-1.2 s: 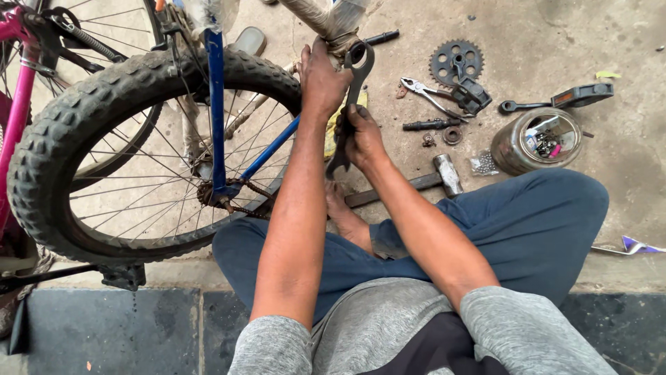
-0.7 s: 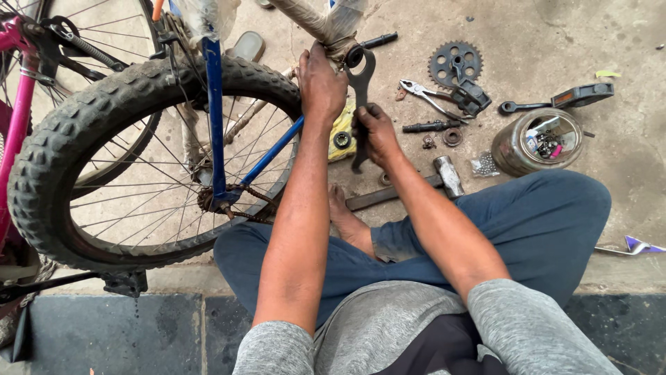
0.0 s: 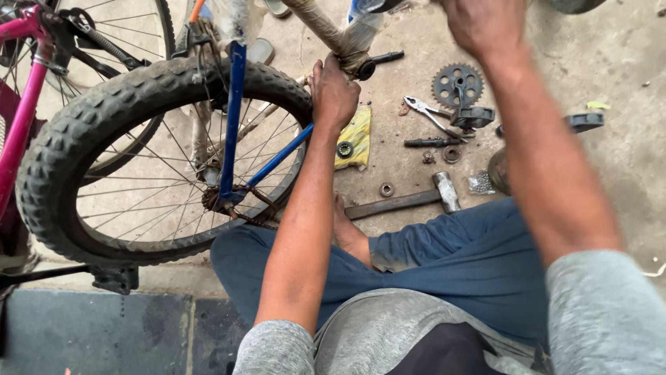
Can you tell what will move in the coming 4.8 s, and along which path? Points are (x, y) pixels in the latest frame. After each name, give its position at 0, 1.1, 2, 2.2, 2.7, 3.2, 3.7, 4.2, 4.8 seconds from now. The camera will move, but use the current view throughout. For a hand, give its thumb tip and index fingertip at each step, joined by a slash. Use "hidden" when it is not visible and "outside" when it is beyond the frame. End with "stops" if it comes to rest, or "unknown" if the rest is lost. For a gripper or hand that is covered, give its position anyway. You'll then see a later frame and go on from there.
large double open-ended wrench: hidden (397, 155) (397, 155) (397, 155) (397, 155) (397, 155) (397, 155) (396, 151) (362, 120)
blue bicycle with wrapped frame: (271, 112) (282, 106) (293, 108) (293, 107) (293, 107) (292, 108) (291, 107) (278, 106) (264, 115)
left hand: (349, 87)/(334, 53) (356, 79)/(341, 44) (358, 82)/(344, 48) (358, 82)/(346, 49) (361, 80)/(346, 46) (360, 81)/(344, 45) (366, 78)/(349, 48) (365, 78)/(340, 59) (359, 88)/(329, 60)
right hand: (425, 9)/outside (363, 75)/(375, 64) (380, 51)/(377, 75) (374, 48)/(364, 72) (370, 49)/(364, 68) (365, 63)/(372, 74) (370, 48)/(362, 73) (395, 154)/(401, 145) (360, 113)/(350, 120)

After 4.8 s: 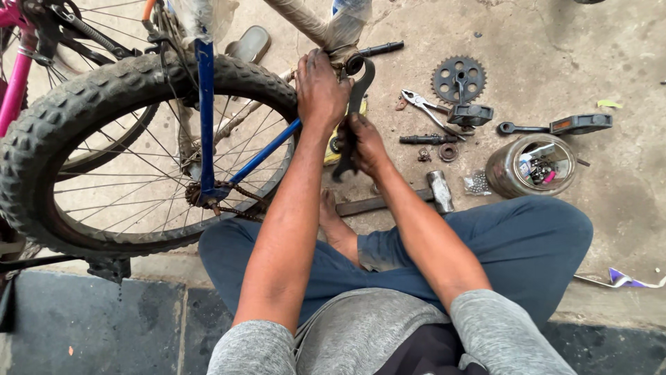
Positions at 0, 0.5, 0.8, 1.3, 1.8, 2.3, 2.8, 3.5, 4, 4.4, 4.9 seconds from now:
large double open-ended wrench: (351, 117) (399, 88) (382, 24) (358, 124) (343, 114) (398, 84) (397, 113) (397, 150) stops
blue bicycle with wrapped frame: (253, 108) (254, 108) (256, 110) (255, 110) (256, 109) (259, 108) (262, 110) (269, 96) (279, 97) stops
left hand: (351, 81)/(321, 52) (349, 80)/(319, 53) (356, 83)/(317, 51) (344, 84)/(324, 53) (345, 82)/(326, 59) (358, 71)/(319, 54) (354, 76)/(322, 52) (346, 65)/(337, 38) stops
right hand: (352, 108)/(343, 114) (382, 83)/(381, 90) (402, 14)/(404, 17) (358, 111)/(355, 119) (334, 109)/(324, 102) (373, 86)/(376, 91) outside (356, 27)/(344, 63) (356, 40)/(361, 67) (347, 49)/(369, 63) (360, 32)/(350, 67)

